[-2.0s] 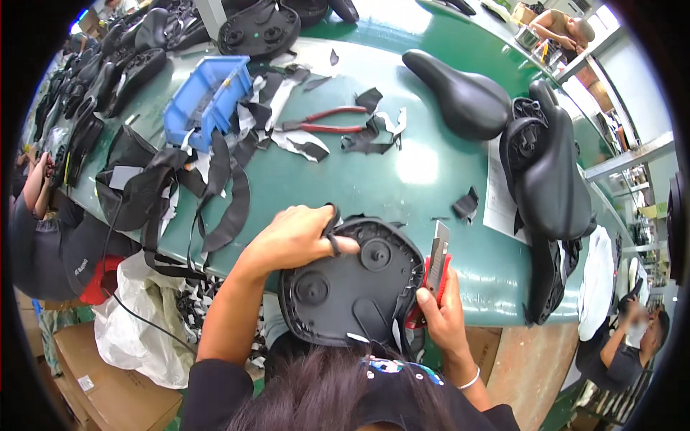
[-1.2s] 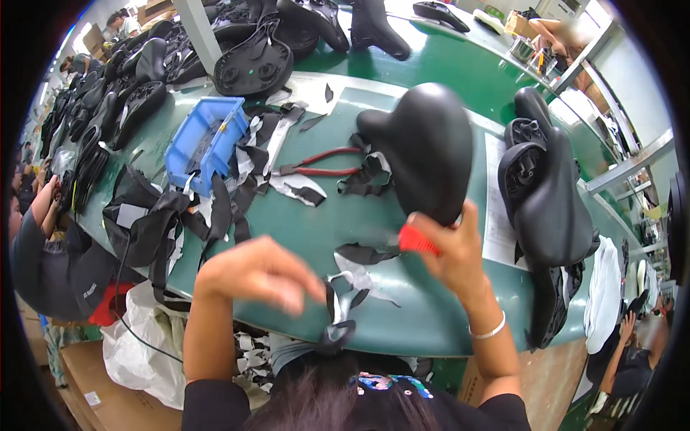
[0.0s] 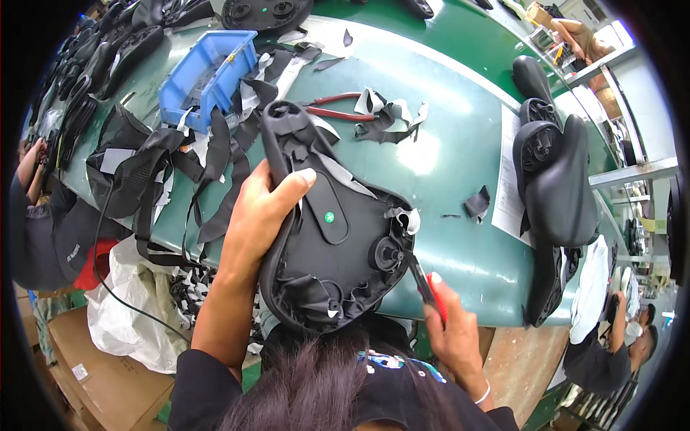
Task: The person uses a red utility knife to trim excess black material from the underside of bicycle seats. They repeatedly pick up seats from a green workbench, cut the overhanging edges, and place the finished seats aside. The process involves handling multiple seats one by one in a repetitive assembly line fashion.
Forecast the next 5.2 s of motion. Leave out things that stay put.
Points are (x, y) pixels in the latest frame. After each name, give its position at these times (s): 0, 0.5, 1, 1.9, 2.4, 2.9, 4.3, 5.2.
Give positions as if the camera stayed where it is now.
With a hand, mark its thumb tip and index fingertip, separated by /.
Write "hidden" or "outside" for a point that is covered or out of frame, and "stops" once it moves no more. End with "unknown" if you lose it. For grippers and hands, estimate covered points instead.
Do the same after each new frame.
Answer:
red utility knife: (428, 289) (481, 184) (424, 216) (425, 208) (431, 222) (423, 228) (472, 230) (493, 64)
black bicycle seat: (332, 232) (340, 234) (339, 246) (346, 217) (347, 207) (369, 284) (341, 211) outside
black cover material strip: hidden (428, 199) (390, 171) (329, 121) (365, 143) (286, 227) hidden hidden
left hand: (309, 172)/(306, 167) (305, 205)/(286, 164) (394, 181)/(381, 189) (322, 101)/(337, 123) (343, 118)/(331, 133) (173, 177)/(227, 215) (354, 267)/(321, 224) (430, 167)/(426, 157)
right hand: (429, 304)/(445, 268) (453, 201)/(471, 168) (444, 248)/(435, 209) (436, 239)/(430, 200) (446, 245)/(439, 210) (458, 241)/(431, 218) (440, 257)/(474, 216) (484, 56)/(489, 55)

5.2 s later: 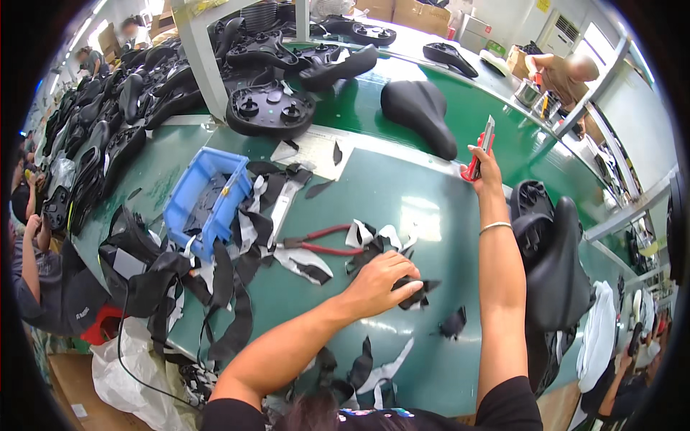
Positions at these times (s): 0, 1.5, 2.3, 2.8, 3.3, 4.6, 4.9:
red utility knife: (481, 151) (428, 328) (439, 310) (453, 336) (418, 367) (418, 336) (451, 364)
black bicycle seat: (418, 112) (340, 311) (325, 347) (343, 356) (344, 355) (363, 382) (385, 381)
black cover material strip: hidden hidden (408, 322) (404, 317) (362, 328) (295, 365) (239, 267)
left hand: (419, 287)/(415, 277) (359, 291)/(353, 287) (278, 344)/(253, 321) (388, 336)/(376, 333) (340, 301)/(346, 323) (274, 344)/(320, 354) (210, 316)/(212, 287)
right hand: (472, 146)/(476, 140) (442, 346)/(419, 329) (418, 329)/(432, 291) (441, 352)/(452, 315) (436, 384)/(429, 358) (444, 345)/(418, 331) (467, 379)/(454, 357)

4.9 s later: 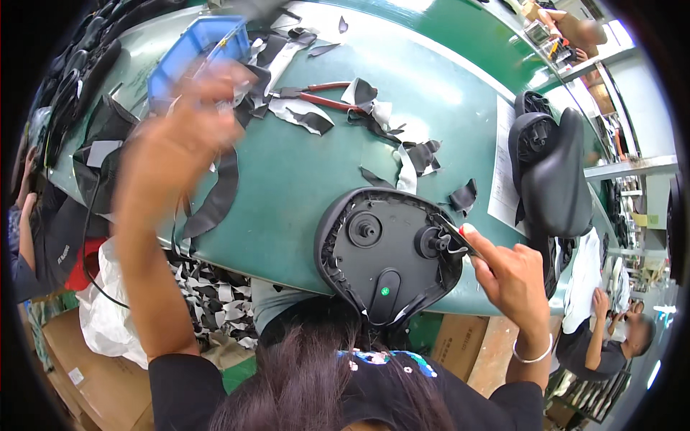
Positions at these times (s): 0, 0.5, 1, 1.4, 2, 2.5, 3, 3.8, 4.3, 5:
red utility knife: (464, 239) (445, 216) (431, 290) (527, 172) (566, 264) (565, 231) (439, 281) (426, 290) (494, 181) (419, 243)
black bicycle seat: (388, 259) (365, 186) (372, 224) (351, 234) outside outside outside hidden hidden hidden
black bicycle seat: (558, 183) (558, 183) (558, 183) (558, 183) (558, 183) (553, 173) (346, 211) (332, 231) (346, 222) (345, 219)
black cover material strip: hidden hidden hidden hidden hidden hidden hidden hidden (445, 181) (315, 125)
left hand: (182, 157)/(190, 121) (354, 203)/(329, 160) (381, 289)/(362, 250) (316, 271)/(319, 223) (412, 44)/(425, 46) (363, 278)/(367, 275) (329, 150)/(339, 144) (302, 177)/(298, 159) (311, 208)/(300, 153) (306, 82)/(322, 96)
right hand: (480, 262)/(468, 229) (446, 231)/(451, 198) (434, 298)/(451, 266) (507, 184)/(525, 171) (547, 252)/(560, 246) (549, 221)/(559, 207) (410, 300)/(418, 274) (426, 301)/(444, 266) (468, 201)/(482, 167) (428, 271)/(432, 229)

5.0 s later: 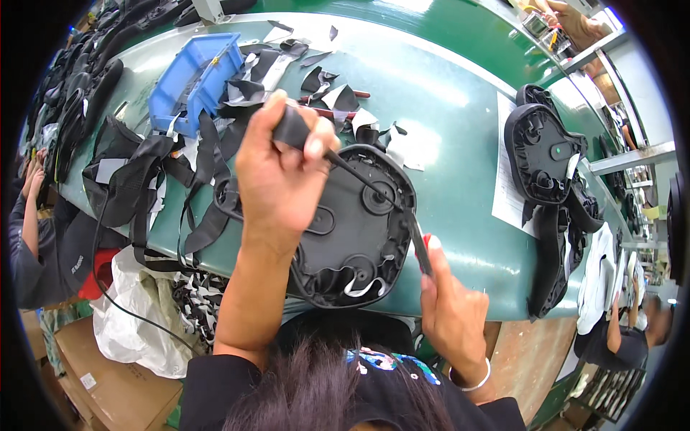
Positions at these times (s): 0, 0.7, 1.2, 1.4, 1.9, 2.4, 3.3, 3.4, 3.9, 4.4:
red utility knife: (423, 250) (418, 203) (431, 229) (419, 205) (437, 302) (527, 229) (462, 242) (464, 225) (423, 288) (480, 173)
black bicycle seat: (340, 226) (354, 268) (344, 262) (330, 261) (339, 274) (365, 260) outside hidden hidden hidden
black bicycle seat: (541, 153) (541, 153) (541, 153) (541, 153) (541, 153) (541, 153) (342, 203) (339, 200) (333, 224) (327, 234)
black cover material strip: (307, 138) (314, 198) (356, 209) (360, 186) (236, 139) (317, 192) hidden hidden hidden hidden
left hand: (296, 98)/(312, 110) (305, 172)/(345, 202) (359, 201)/(336, 189) (353, 184)/(331, 184) (94, 71)/(98, 109) (329, 184)/(325, 179) (343, 138)/(344, 137) (349, 133)/(349, 132) (314, 163)/(314, 156) (271, 208)/(233, 182)
right hand: (432, 278)/(435, 236) (458, 211)/(428, 190) (460, 257)/(437, 221) (445, 225)/(412, 191) (433, 326)/(443, 291) (507, 240)/(516, 230) (438, 261)/(448, 230) (454, 246)/(460, 215) (419, 306)/(433, 270) (454, 193)/(470, 157)

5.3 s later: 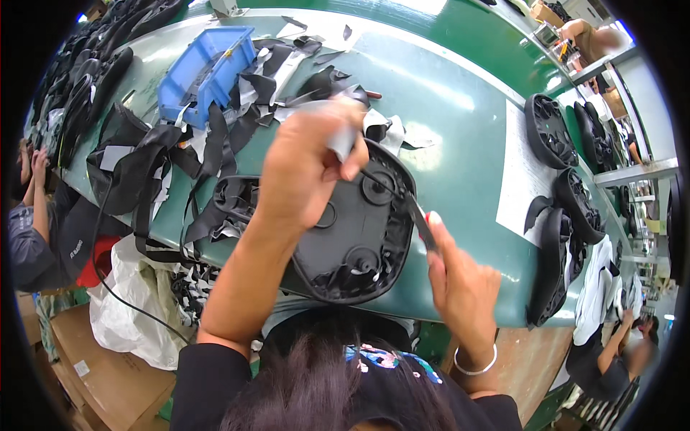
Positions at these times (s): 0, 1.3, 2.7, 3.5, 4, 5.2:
red utility knife: (424, 226) (441, 237) (424, 298) (548, 104) (558, 107) (440, 222)
black bicycle seat: (340, 224) (353, 276) (379, 254) outside stops
black bicycle seat: hidden hidden (570, 103) (570, 103) (562, 99) (353, 189)
black cover material strip: (345, 142) (366, 210) (268, 213) hidden hidden hidden
left hand: (349, 124)/(356, 122) (375, 232)/(368, 214) (383, 308)/(351, 257) (459, 153)/(459, 146) (457, 178)/(452, 175) (363, 113)/(359, 125)
right hand: (434, 260)/(436, 217) (464, 260)/(444, 223) (420, 315)/(434, 283) (533, 103)/(539, 98) (552, 92)/(553, 98) (452, 251)/(444, 210)

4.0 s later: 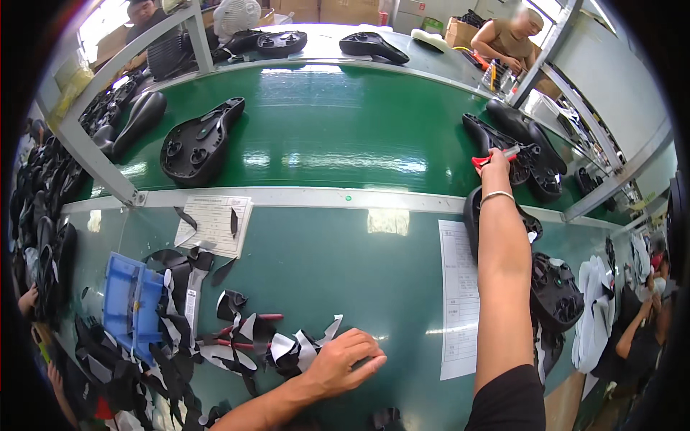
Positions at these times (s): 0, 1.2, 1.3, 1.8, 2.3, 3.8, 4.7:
red utility knife: (496, 158) (370, 409) (370, 420) (366, 396) (380, 427) outside outside
black bicycle seat: (498, 145) (280, 420) (280, 428) outside outside outside outside
black cover material strip: hidden hidden hidden (335, 403) (309, 414) outside (267, 425)
left hand: (381, 360)/(377, 356) (255, 380)/(262, 367) (244, 390)/(252, 378) (222, 420)/(213, 401) (312, 422)/(303, 419) outside (258, 422)/(245, 403)
right hand: (485, 145)/(488, 148) (393, 420)/(367, 409) outside/(369, 421) (352, 410)/(360, 377) outside/(369, 416) outside outside

